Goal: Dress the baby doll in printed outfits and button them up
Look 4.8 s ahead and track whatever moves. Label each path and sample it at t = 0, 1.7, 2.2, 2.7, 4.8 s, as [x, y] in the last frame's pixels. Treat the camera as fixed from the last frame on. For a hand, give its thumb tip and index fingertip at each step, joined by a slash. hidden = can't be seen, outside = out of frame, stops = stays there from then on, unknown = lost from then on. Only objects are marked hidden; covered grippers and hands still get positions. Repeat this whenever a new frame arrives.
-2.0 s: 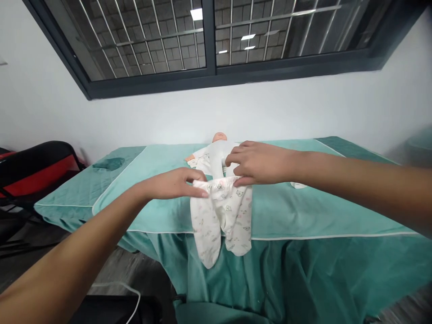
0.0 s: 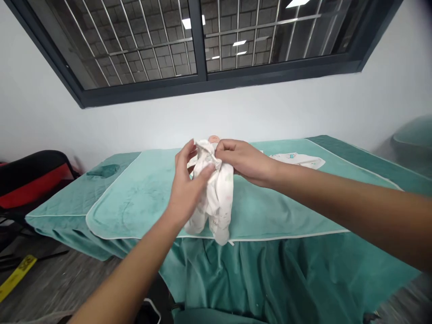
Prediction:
leaf-print footed baby pants: [213, 191] [183, 191] [183, 191] [190, 182] outside
baby doll with white cloth body: hidden [194, 158] [161, 167] [164, 164] [164, 164]
cream printed baby shirt: [194, 168] [194, 168] [194, 168] [194, 168] outside
left hand: [215, 169]/[201, 147] [187, 150]/[188, 153] [155, 168]/[153, 168] [186, 181]/[190, 175] outside/[138, 323]
right hand: [210, 159]/[219, 160] [199, 138]/[201, 139] [174, 154]/[175, 149] [211, 172]/[212, 172] unknown

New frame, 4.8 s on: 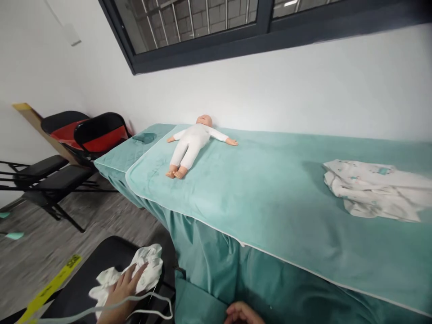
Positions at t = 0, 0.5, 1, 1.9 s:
white baby shirt with teal print: [378, 191] [378, 191] [358, 183] [309, 157]

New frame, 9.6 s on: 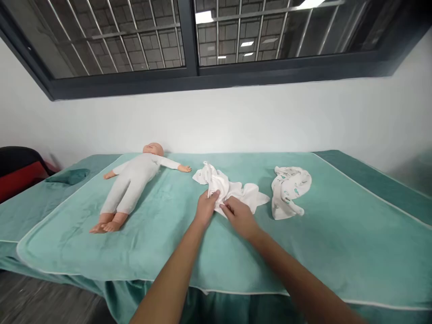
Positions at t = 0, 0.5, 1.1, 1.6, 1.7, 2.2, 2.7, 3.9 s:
white baby shirt with teal print: [228, 191] [168, 317] [201, 264] [218, 235] [221, 239] [240, 220] [219, 204] [216, 200]
left hand: [222, 190]/[221, 193] [201, 274]/[194, 271] [148, 221]/[164, 210] [175, 214]/[177, 214] [186, 222]/[185, 223] [210, 204]/[207, 207] [193, 188]/[196, 181] [206, 186]/[203, 180]
right hand: [222, 206]/[226, 213] [204, 231]/[185, 203] [244, 218]/[234, 218] [256, 202]/[251, 204] [253, 205]/[250, 202] [281, 189]/[281, 194] [240, 177]/[238, 171] [224, 187]/[230, 178]

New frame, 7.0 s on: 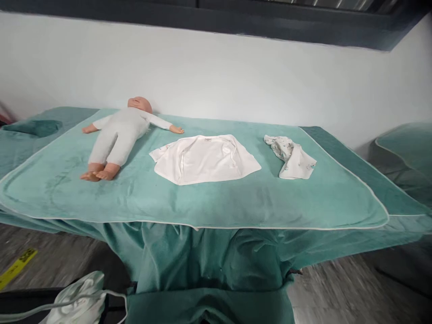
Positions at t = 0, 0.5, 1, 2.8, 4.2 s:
white baby shirt with teal print: [206, 159] [206, 159] [206, 159] [210, 161] [235, 158]

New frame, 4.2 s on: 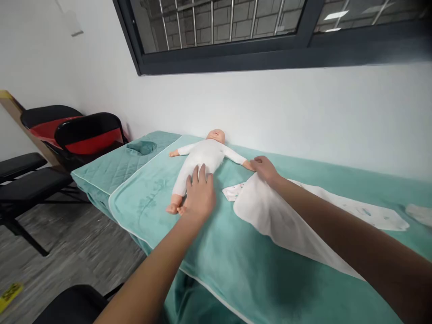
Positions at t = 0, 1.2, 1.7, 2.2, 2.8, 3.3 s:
baby doll with white cloth body: [201, 160] [284, 176] [377, 186] [383, 177] [422, 234] [408, 247]
left hand: [210, 190]/[211, 177] [288, 228]/[272, 216] [422, 293]/[376, 261] outside/[390, 272] outside/[431, 311] [343, 235]/[349, 228]
right hand: [251, 163]/[254, 162] [296, 139]/[289, 145] [404, 128]/[382, 129] [428, 107]/[387, 112] outside/[415, 177] [359, 189]/[351, 174]

